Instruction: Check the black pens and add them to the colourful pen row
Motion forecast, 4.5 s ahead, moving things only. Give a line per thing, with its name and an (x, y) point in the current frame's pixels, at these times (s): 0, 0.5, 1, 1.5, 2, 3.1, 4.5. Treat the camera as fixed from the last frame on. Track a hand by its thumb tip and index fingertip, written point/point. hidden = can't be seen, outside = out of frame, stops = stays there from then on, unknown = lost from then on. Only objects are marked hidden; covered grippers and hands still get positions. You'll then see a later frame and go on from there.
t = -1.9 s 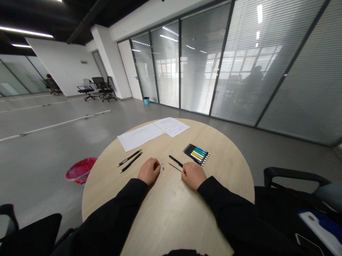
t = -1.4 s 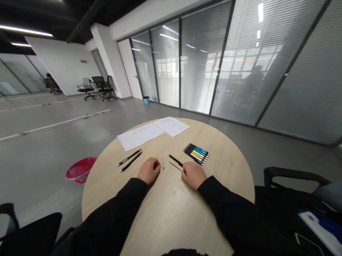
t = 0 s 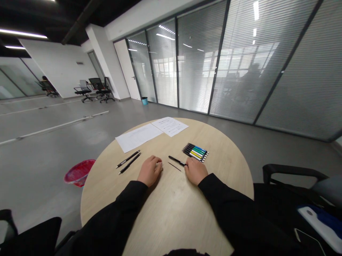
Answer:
black pen: (177, 161) (180, 156) (181, 156) (181, 151) (179, 154) (177, 159) (175, 161)
thin pen refill: (174, 166) (176, 167) (177, 168) (164, 155) (160, 154) (164, 160) hidden
left hand: (161, 163)/(162, 164) (169, 165)/(171, 166) (172, 166)/(173, 170) (157, 158)/(160, 160) (156, 157)/(157, 158) (160, 161)/(163, 163) (160, 160)/(162, 160)
right hand: (187, 166)/(188, 166) (189, 162)/(190, 162) (190, 161)/(190, 162) (191, 157)/(191, 158) (190, 158)/(189, 158) (190, 158)/(187, 157) (187, 163)/(183, 162)

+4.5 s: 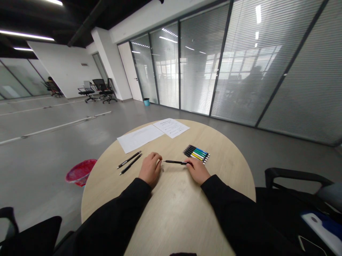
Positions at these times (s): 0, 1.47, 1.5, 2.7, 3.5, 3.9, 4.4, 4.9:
left hand: (161, 162)/(163, 161) (164, 163)/(165, 165) (164, 163)/(165, 165) (161, 165)/(160, 168) (160, 162)/(161, 164) stops

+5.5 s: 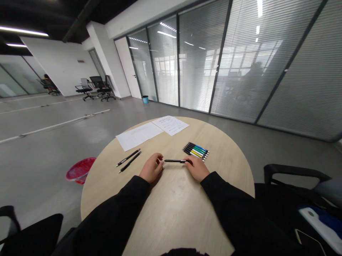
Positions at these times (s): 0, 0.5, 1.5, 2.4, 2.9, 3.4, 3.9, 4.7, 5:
left hand: (163, 162)/(163, 160) (163, 162)/(164, 163) (166, 165)/(161, 169) (159, 155)/(155, 166) (162, 157)/(158, 168) (162, 157)/(158, 168) (164, 159)/(161, 166) (163, 158)/(161, 167) (166, 163)/(164, 162)

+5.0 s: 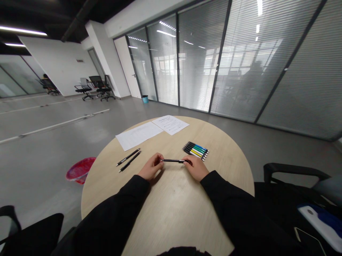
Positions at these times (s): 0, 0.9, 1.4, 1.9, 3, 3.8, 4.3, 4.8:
black pen: (173, 161) (173, 161) (174, 161) (173, 161) (174, 160) (188, 156) stops
left hand: (165, 163)/(163, 161) (164, 158)/(162, 164) (165, 162)/(163, 163) (164, 158)/(161, 168) (164, 158)/(160, 167) (164, 159)/(163, 164) stops
right hand: (185, 163)/(181, 162) (185, 163)/(181, 162) (185, 162)/(181, 162) (185, 162)/(180, 161) (185, 163)/(183, 160) (197, 162)/(199, 163) stops

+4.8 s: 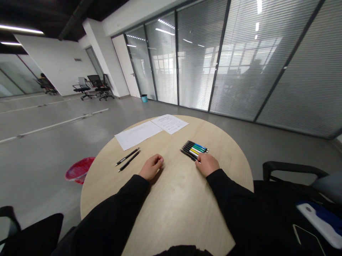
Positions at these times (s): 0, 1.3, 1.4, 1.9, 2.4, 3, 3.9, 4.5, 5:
black pen: (129, 161) (129, 161) (129, 161) (135, 157) (138, 157) (153, 152) (174, 160) (175, 160) (177, 160)
left hand: (164, 159)/(163, 164) (144, 154)/(144, 154) (141, 154)/(140, 154) (138, 156)/(137, 156) (135, 156)/(136, 155) (151, 154)/(152, 150) (170, 162)/(166, 162) (166, 161)/(165, 160) (166, 162)/(165, 163)
right hand: (198, 161)/(200, 162) (199, 161)/(199, 160) (199, 161)/(199, 160) (199, 162)/(199, 161) (196, 159)/(198, 159) (189, 162)/(189, 164) (183, 165)/(181, 164) (186, 163)/(184, 163) (188, 161)/(186, 160)

